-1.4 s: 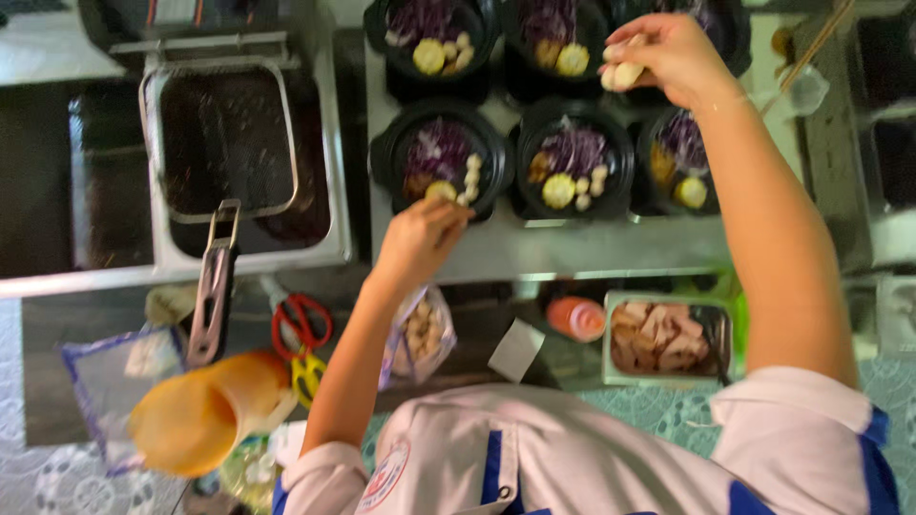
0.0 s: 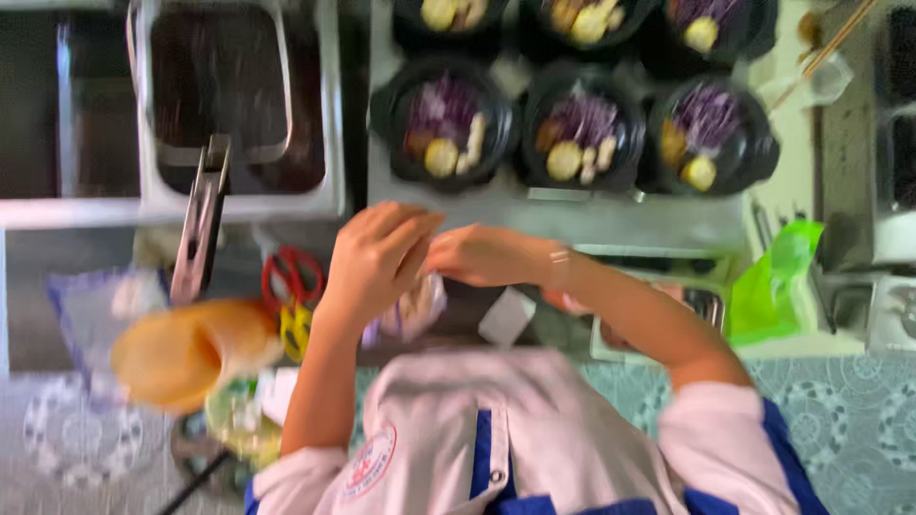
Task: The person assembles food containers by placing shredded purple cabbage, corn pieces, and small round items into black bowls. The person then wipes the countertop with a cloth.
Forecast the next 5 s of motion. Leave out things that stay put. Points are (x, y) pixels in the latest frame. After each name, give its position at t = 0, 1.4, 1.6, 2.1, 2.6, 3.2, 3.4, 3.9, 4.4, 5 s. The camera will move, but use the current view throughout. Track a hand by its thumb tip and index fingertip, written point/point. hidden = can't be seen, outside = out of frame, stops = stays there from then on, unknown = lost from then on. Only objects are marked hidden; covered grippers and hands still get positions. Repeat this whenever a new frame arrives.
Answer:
clear bag of small round balls: (412, 308) (398, 291) (396, 297) (394, 286) (389, 290) (389, 290) (389, 290) (389, 290) (387, 271) (390, 293)
handful of small white balls: hidden hidden hidden hidden (604, 183) (667, 163) (655, 164) (669, 159) stops
left hand: (429, 240)/(439, 221) (350, 347)/(352, 333) (354, 352)/(359, 338) (390, 336)/(391, 322) (477, 280)/(486, 269) (512, 243)/(519, 233) (507, 244)/(514, 234) (466, 246)/(475, 232) (342, 329)/(344, 315) (353, 313)/(352, 297)
right hand: (440, 271)/(428, 268) (389, 285)/(376, 276) (385, 293)/(372, 284) (411, 273)/(408, 269) (602, 190)/(601, 185) (665, 175)/(661, 157) (662, 177)/(651, 151) (552, 219)/(533, 208) (381, 267)/(372, 261) (384, 299)/(378, 287)

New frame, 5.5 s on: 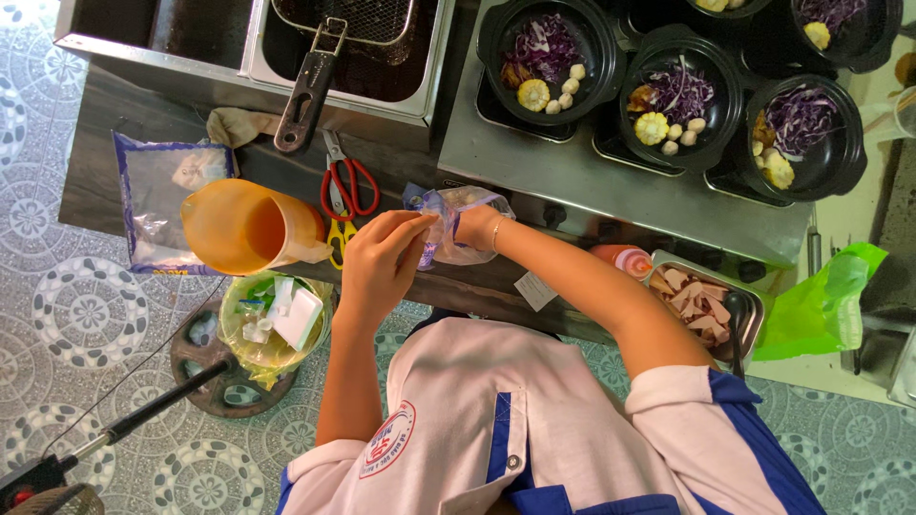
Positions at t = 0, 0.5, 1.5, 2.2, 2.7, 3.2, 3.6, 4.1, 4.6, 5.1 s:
clear bag of small round balls: (458, 225) (462, 230) (465, 231) (465, 231) (465, 231) (465, 231) (446, 253) (445, 253) (457, 287) (607, 358)
handful of small white balls: hidden hidden (707, 144) (816, 71) (829, 56) hidden hidden hidden hidden hidden
left hand: (424, 236)/(431, 218) (442, 238)/(451, 220) (512, 216)/(523, 204) (573, 192)/(584, 183) (566, 192)/(578, 181) (454, 261)/(456, 219) (411, 258)/(414, 253) (427, 286)/(416, 230) (437, 278)/(436, 270) (594, 360)/(619, 350)
right hand: (448, 243)/(440, 235) (450, 251)/(436, 247) (701, 153)/(692, 135) (821, 79)/(814, 42) (839, 62)/(838, 40) (558, 230)/(552, 218) (476, 273)/(474, 255) (473, 272)/(460, 262) (486, 293)/(486, 274) (610, 369)/(622, 356)

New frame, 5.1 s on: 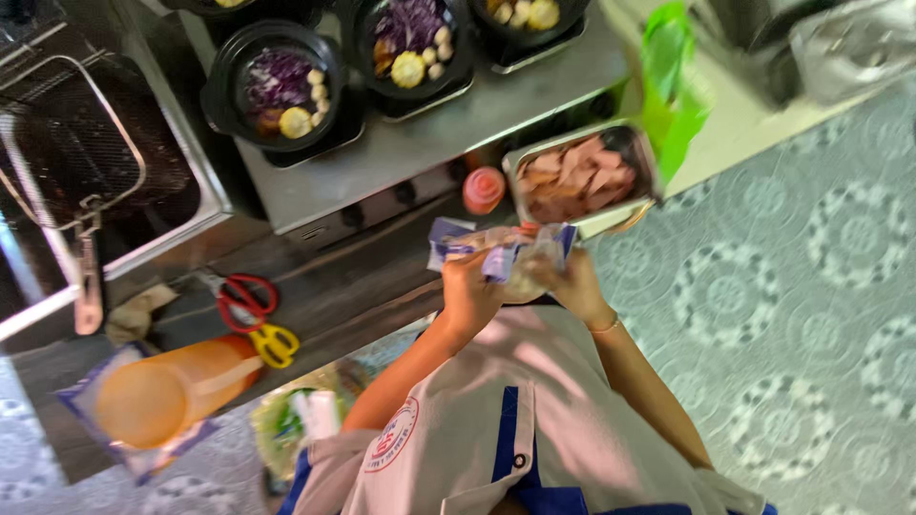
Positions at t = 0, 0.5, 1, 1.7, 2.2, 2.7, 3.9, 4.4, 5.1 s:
clear bag of small round balls: (508, 257) (563, 166) (554, 172) (553, 216) (348, 271) (305, 274) hidden hidden hidden
metal tray of sliced meat: (580, 179) (580, 179) (576, 179) (575, 223) (385, 265) (344, 272) hidden hidden hidden
green plastic bag: (670, 93) (670, 93) (670, 93) (670, 93) (670, 93) (670, 93) outside outside outside
left hand: (498, 269)/(507, 245) (547, 138)/(537, 154) (527, 213)/(506, 195) (506, 261)/(498, 252) (334, 302)/(317, 297) (281, 310)/(252, 302) outside outside outside
right hand: (532, 264)/(534, 245) (565, 137)/(562, 142) (637, 157)/(634, 150) (629, 213)/(641, 205) (437, 245)/(450, 237) (505, 190)/(524, 170) outside outside outside

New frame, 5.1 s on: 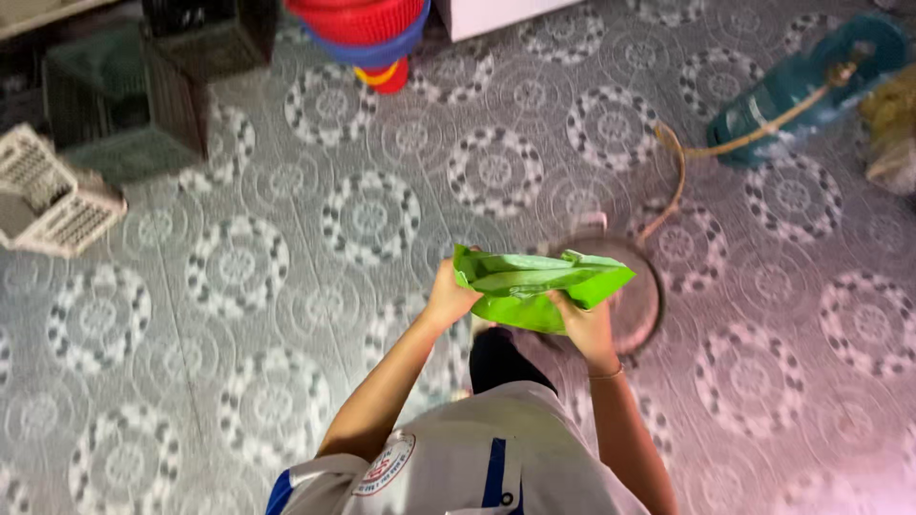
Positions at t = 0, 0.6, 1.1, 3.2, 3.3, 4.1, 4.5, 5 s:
green plastic bag: (537, 286) outside outside hidden hidden hidden hidden hidden
left hand: (492, 273)/(490, 263) outside outside unknown
right hand: (548, 285)/(558, 265) (599, 6)/outside outside outside outside outside (340, 42)/(329, 53) (359, 369)/(357, 407)

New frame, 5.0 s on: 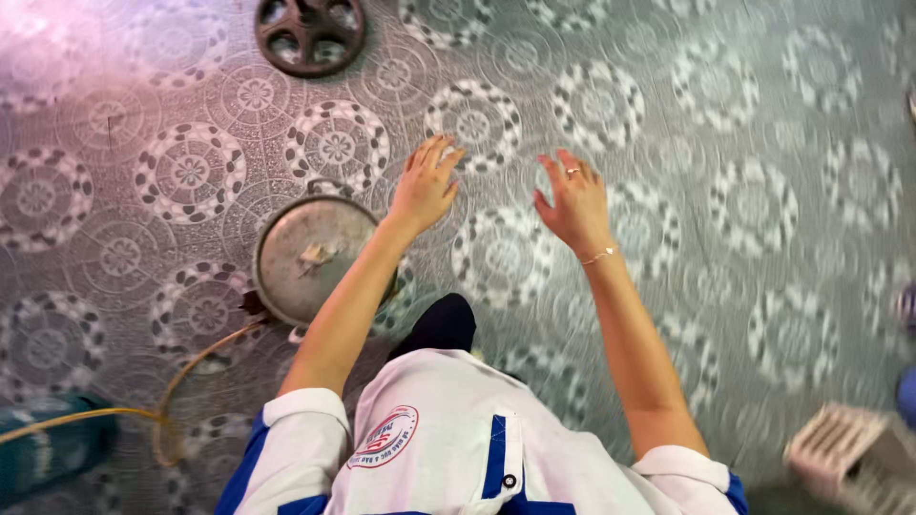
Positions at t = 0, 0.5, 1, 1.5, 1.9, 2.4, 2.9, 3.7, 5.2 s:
left hand: (455, 184)/(460, 150) outside outside outside outside outside outside outside outside
right hand: (536, 195)/(541, 159) outside outside outside outside outside outside outside outside

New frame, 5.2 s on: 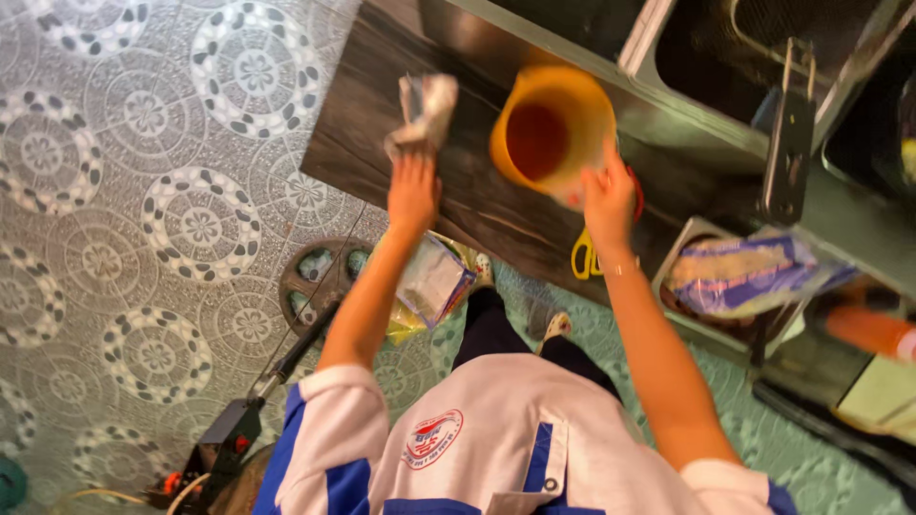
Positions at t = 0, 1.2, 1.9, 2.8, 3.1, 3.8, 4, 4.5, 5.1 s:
beige wiping cloth: (422, 114) (449, 181) (450, 182) (536, 216) (571, 183) (522, 233) (508, 248) (509, 235) (521, 253)
yellow-handled scissors: (587, 253) (580, 262) (599, 198) (610, 419) (654, 442) (762, 373) (760, 351) (753, 319) (771, 336)
red-handled scissors: (633, 193) (633, 193) (616, 203) (619, 424) (662, 441) (775, 378) (773, 355) (768, 326) (783, 332)
left hand: (448, 165)/(434, 124) (521, 237)/(508, 192) (525, 236)/(513, 189) (585, 292)/(614, 261) (647, 265)/(675, 245) (655, 259)/(651, 248) (647, 242)/(635, 236) (653, 216)/(644, 214) (621, 304)/(639, 275)
right hand: (579, 158)/(604, 111) (581, 274)/(619, 232) (607, 207)/(641, 165) (610, 438)/(632, 405) (654, 459)/(679, 432) (759, 384)/(798, 353) (753, 357)/(797, 327) (748, 325)/(786, 298) (752, 352)/(784, 333)

